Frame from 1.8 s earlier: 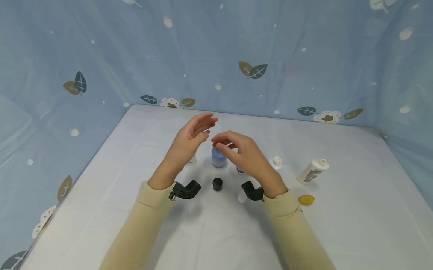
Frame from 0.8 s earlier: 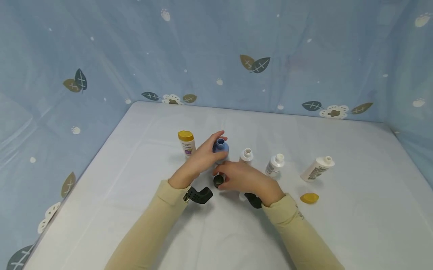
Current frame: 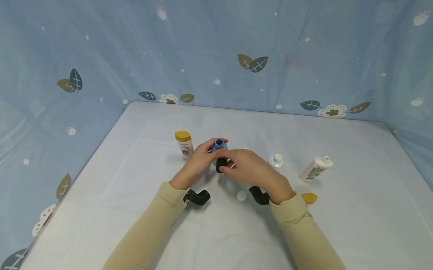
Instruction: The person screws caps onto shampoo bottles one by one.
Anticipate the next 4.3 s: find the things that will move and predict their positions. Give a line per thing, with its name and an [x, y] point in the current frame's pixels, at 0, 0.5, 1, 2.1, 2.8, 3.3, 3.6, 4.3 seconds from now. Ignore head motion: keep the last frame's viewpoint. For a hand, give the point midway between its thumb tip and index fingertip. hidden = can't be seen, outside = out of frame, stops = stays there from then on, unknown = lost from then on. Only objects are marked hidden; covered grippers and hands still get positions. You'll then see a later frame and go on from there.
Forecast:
black bottle cap: [221, 164] [222, 143] stops
right hand: [217, 165] [218, 142] [218, 144] [223, 144] [220, 144] stops

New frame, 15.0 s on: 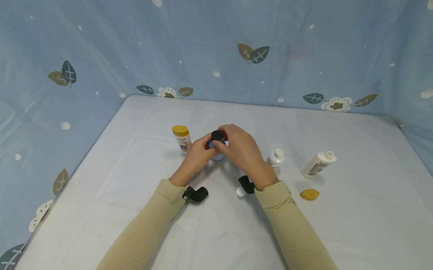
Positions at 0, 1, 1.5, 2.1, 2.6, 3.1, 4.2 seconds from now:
left hand: [221, 142] [221, 141] [220, 141] [221, 141] [220, 141] [220, 134] [236, 131]
right hand: [214, 138] [214, 136] [213, 134] [214, 137] [214, 136] [217, 128] [243, 133]

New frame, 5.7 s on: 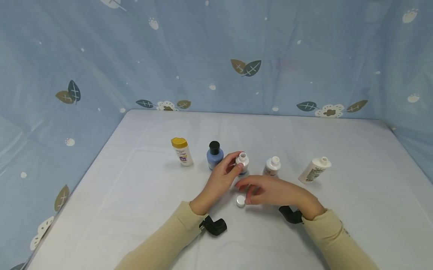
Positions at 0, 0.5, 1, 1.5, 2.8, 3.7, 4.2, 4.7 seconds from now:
white bottle cap: [241, 201] [241, 200] [240, 198] [242, 181] [245, 153] [242, 155] stops
right hand: [240, 196] [238, 204] [237, 201] [240, 180] [243, 152] [241, 156] stops

